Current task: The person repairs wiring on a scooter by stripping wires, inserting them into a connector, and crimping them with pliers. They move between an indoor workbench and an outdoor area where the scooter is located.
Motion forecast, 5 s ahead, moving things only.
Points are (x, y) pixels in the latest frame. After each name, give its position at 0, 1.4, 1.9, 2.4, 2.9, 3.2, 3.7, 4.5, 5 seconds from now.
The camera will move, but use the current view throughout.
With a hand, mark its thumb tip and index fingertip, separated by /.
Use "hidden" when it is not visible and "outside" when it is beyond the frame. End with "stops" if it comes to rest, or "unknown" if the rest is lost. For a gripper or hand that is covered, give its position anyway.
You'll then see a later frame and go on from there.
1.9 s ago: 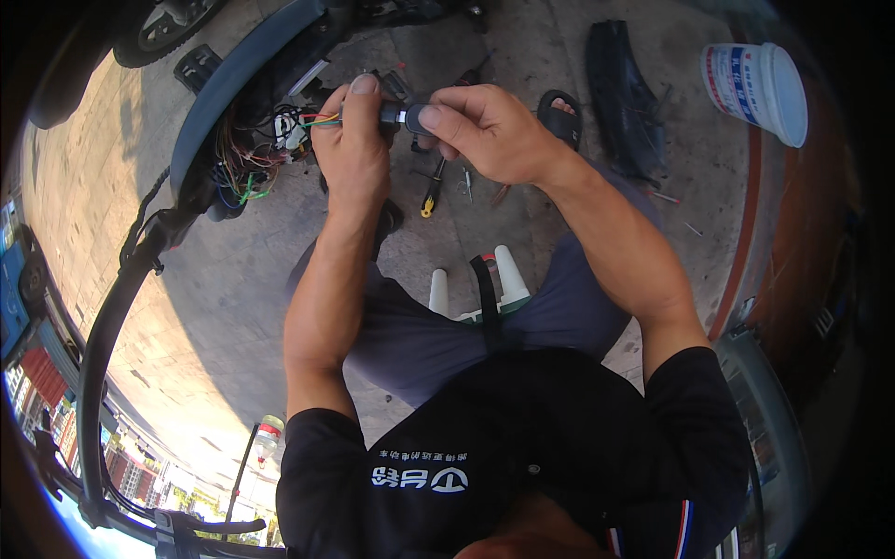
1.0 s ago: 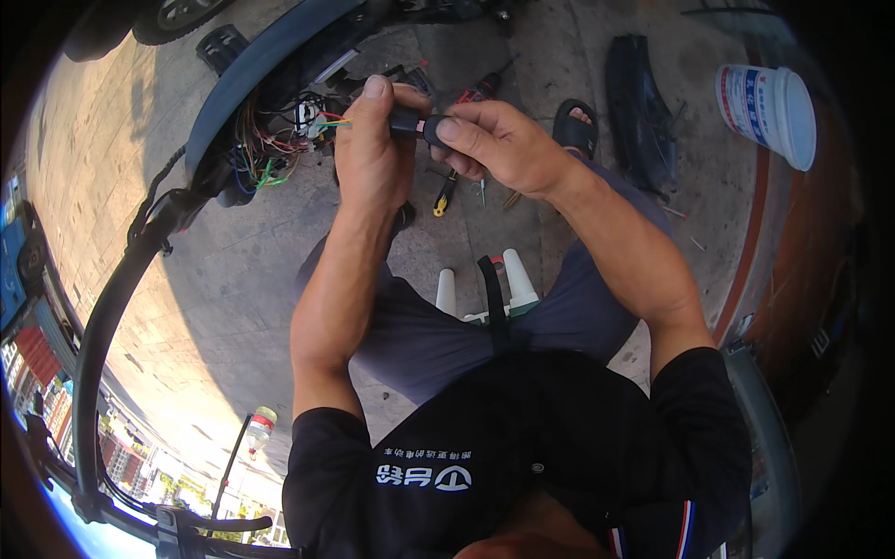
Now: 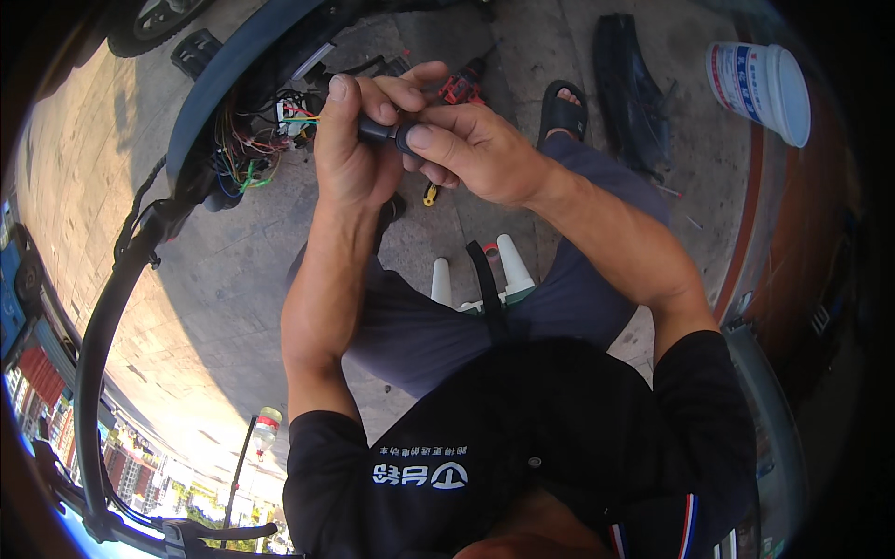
black ignition switch with key and wires: (373, 129) (403, 125) (420, 130) (426, 129) (376, 108) (393, 97) (392, 93) (385, 103) (374, 115)
left hand: (326, 81)/(380, 122) (457, 112)/(439, 65) (468, 123)/(452, 71) (475, 130)/(451, 75) (372, 100)/(407, 60) (347, 76)/(408, 76) (347, 75)/(405, 76) (346, 82)/(386, 99) (337, 89)/(382, 101)
right hand: (410, 143)/(411, 157) (433, 121)/(420, 99) (442, 130)/(424, 94) (446, 126)/(427, 90) (436, 112)/(430, 86) (438, 105)/(439, 84) (439, 92)/(436, 77) (434, 103)/(438, 91) (424, 123)/(436, 110)

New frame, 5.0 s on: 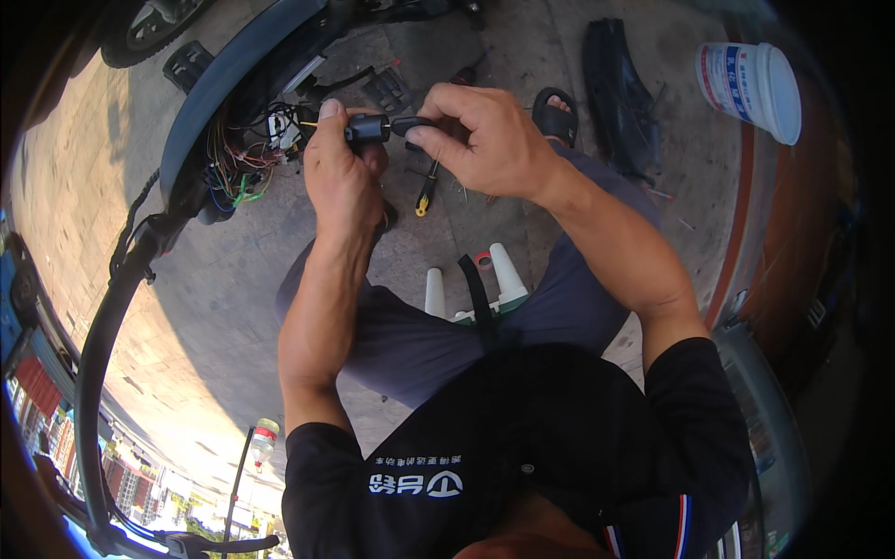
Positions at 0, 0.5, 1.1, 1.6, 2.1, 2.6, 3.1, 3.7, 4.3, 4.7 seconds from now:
black ignition switch with key and wires: (365, 130) (352, 130) (361, 142) (366, 141) (373, 137) (374, 128) (363, 135) (367, 143) (368, 151) (380, 158)
left hand: (328, 104)/(373, 115) (303, 111)/(361, 109) (320, 117)/(366, 124) (324, 115)/(367, 128) (345, 107)/(376, 131) (354, 102)/(377, 127) (372, 102)/(373, 120) (334, 107)/(376, 129) (340, 104)/(362, 147) (360, 109)/(377, 155)
right hand: (415, 138)/(426, 124) (413, 147)/(412, 123) (408, 170)/(406, 145) (408, 166)/(412, 145) (405, 147)/(424, 147) (411, 132)/(430, 131) (411, 151)/(433, 144) (408, 164)/(415, 149) (392, 170)/(397, 151) (405, 182)/(402, 169)

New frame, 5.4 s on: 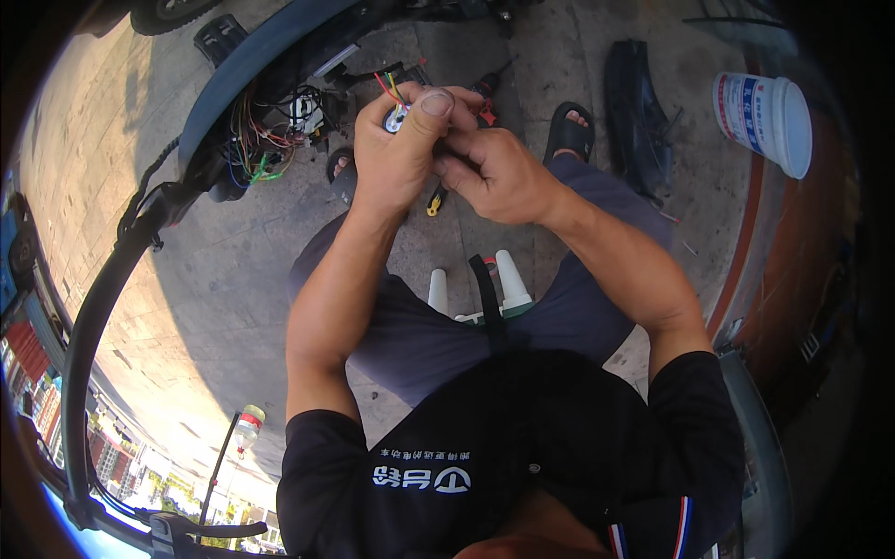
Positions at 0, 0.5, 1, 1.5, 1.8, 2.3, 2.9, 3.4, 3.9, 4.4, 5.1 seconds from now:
black ignition switch with key and wires: (401, 123) (416, 131) (429, 146) (436, 157) (439, 168) (441, 173) (446, 163) (442, 152) (439, 141) (429, 130) (427, 119)
left hand: (437, 99)/(439, 131) (468, 119)/(449, 109) (483, 142)/(462, 122) (493, 147)/(461, 129) (493, 150)/(458, 136) (489, 158)/(465, 146) unknown
right hand: (435, 172)/(440, 168) (451, 146)/(450, 132) (455, 150)/(437, 125) (450, 151)/(438, 132) (444, 155)/(440, 140) (456, 159)/(441, 132) (461, 133)/(436, 115) (457, 152)/(428, 137) (453, 145)/(428, 141) (448, 139)/(443, 172) (451, 145)/(423, 135)

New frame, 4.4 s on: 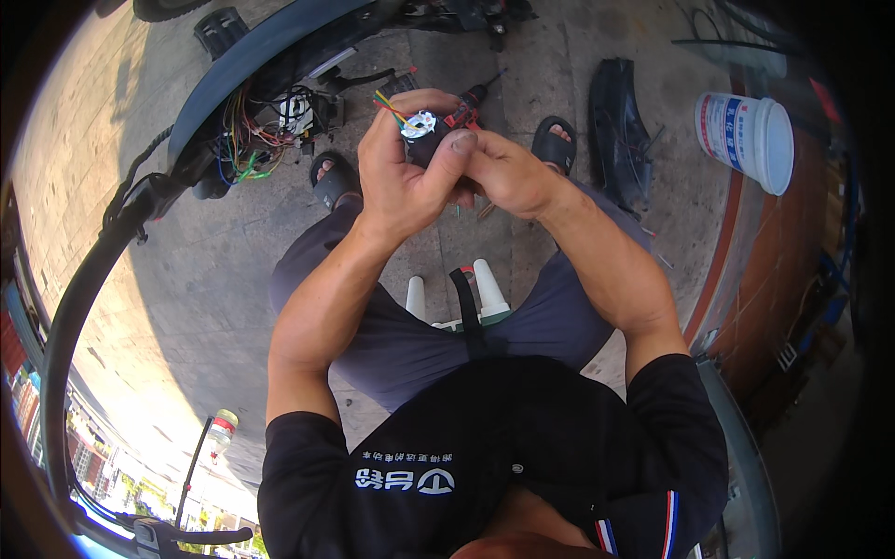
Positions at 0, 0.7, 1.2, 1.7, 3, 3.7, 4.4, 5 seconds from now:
black ignition switch with key and wires: (425, 137) (424, 126) (429, 123) (419, 116) (416, 126) (436, 124) stops
left hand: (461, 138)/(446, 105) (433, 144)/(443, 92) (437, 142)/(443, 89) (413, 133)/(428, 88) (410, 138)/(433, 105) (461, 131)/(438, 95) (458, 135)/(442, 90) (455, 139)/(441, 97)
right hand: (442, 146)/(435, 178) (445, 152)/(417, 142) (444, 148)/(430, 138) (433, 153)/(435, 139) (426, 173)/(434, 144) (466, 116)/(456, 96) (467, 131)/(461, 108) (470, 134)/(470, 112)

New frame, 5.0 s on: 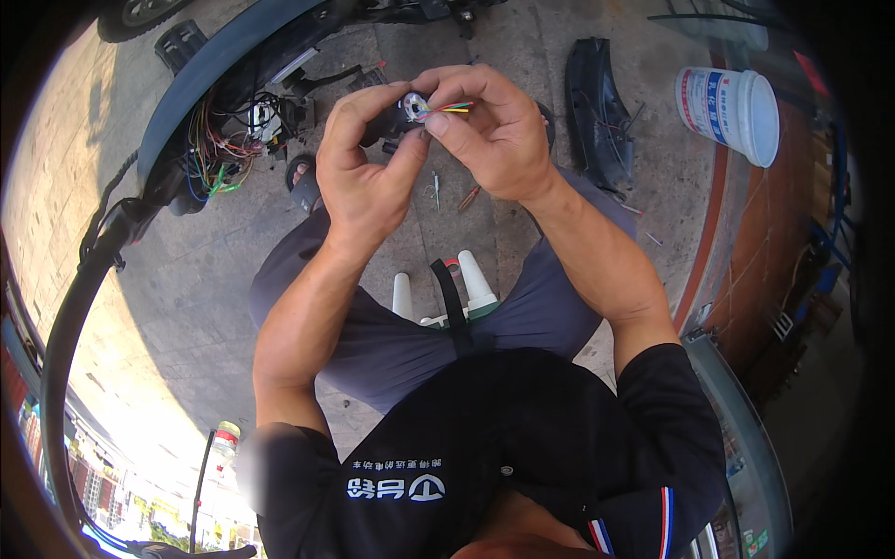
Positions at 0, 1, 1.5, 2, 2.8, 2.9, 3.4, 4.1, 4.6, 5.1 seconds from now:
black ignition switch with key and wires: (403, 115) (359, 115) (326, 123) (312, 141) (335, 123) (355, 130) (358, 131) (356, 118) (354, 120) (362, 128)
thin brown-handled screwdriver: (470, 197) (470, 197) (470, 197) (488, 177) (560, 170) (498, 152) (414, 140) (422, 144) (415, 148) (423, 154)
left hand: (420, 133)/(401, 91) (407, 119)/(384, 88) (317, 97)/(332, 82) (296, 120)/(317, 101) (367, 116)/(359, 96) (399, 127)/(377, 100) (425, 141)/(380, 97) (412, 130)/(384, 100) (406, 135)/(379, 100) (417, 145)/(374, 103)
right hand: (434, 128)/(432, 104) (458, 62)/(453, 52) (490, 146)/(494, 143) (462, 195)/(482, 198) (471, 137)/(457, 105) (468, 135)/(449, 90) (443, 160)/(403, 114) (435, 157)/(391, 111) (432, 164)/(379, 116) (437, 164)/(389, 121)

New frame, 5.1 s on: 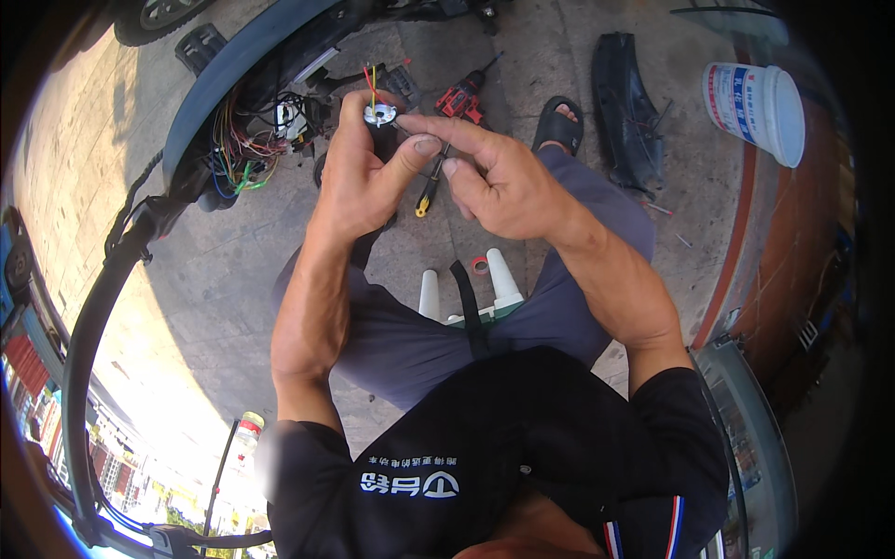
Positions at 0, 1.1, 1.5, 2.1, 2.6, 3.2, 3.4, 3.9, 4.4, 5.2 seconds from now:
black ignition switch with key and wires: (382, 127) (375, 139) (410, 150) (412, 158) (381, 146) (374, 123) (371, 119) (352, 130) (300, 135) (407, 243)
thin brown-handled screwdriver: (439, 152) (446, 109) (469, 131) (467, 137) (494, 131) (490, 147) (481, 147) (502, 153) (494, 185) (496, 253)
left hand: (437, 143)/(393, 102) (409, 147)/(393, 113) (409, 157)/(421, 117) (417, 158)/(420, 119) (414, 156)/(396, 116) (377, 134)/(388, 90) (372, 132)/(380, 87) (312, 126)/(371, 89) (292, 131)/(310, 99) (397, 232)/(407, 220)
right hand: (458, 162)/(408, 120) (441, 131)/(427, 123) (423, 151)/(424, 147) (424, 150)/(426, 151) (489, 101)/(458, 97) (483, 130)/(462, 105) (469, 134)/(451, 111) (495, 144)/(487, 141) (492, 192)/(492, 186) (494, 146)/(489, 129)

